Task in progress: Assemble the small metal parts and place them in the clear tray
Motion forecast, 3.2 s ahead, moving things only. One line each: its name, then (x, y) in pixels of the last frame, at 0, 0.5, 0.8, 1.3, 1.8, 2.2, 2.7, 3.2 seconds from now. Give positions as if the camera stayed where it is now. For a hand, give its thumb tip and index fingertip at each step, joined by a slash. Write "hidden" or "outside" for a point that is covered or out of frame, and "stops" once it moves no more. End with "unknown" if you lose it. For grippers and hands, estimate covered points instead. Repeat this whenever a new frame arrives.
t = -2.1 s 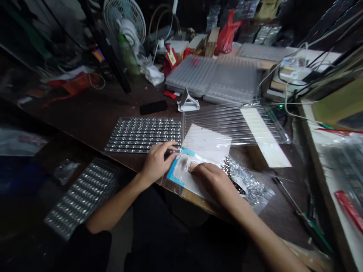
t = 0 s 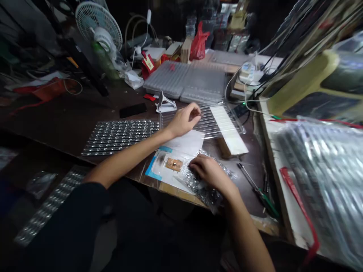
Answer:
small shiny metal part: hidden (175, 163) (173, 164) (167, 160) (165, 161) (166, 162) (169, 163) (180, 163)
left hand: (198, 118)/(200, 116) (171, 163)/(172, 162) (171, 165)/(172, 164) (165, 159)/(167, 159) (166, 161)/(167, 161) (166, 161)/(167, 160) (167, 161)/(168, 160) (179, 163)/(176, 163)
right hand: (192, 165)/(188, 168) (190, 170)/(188, 172) (191, 171)/(187, 170) (189, 171)/(186, 172) (189, 169)/(188, 170) (180, 163)/(176, 163) (174, 168)/(168, 166) (193, 174)/(191, 176)

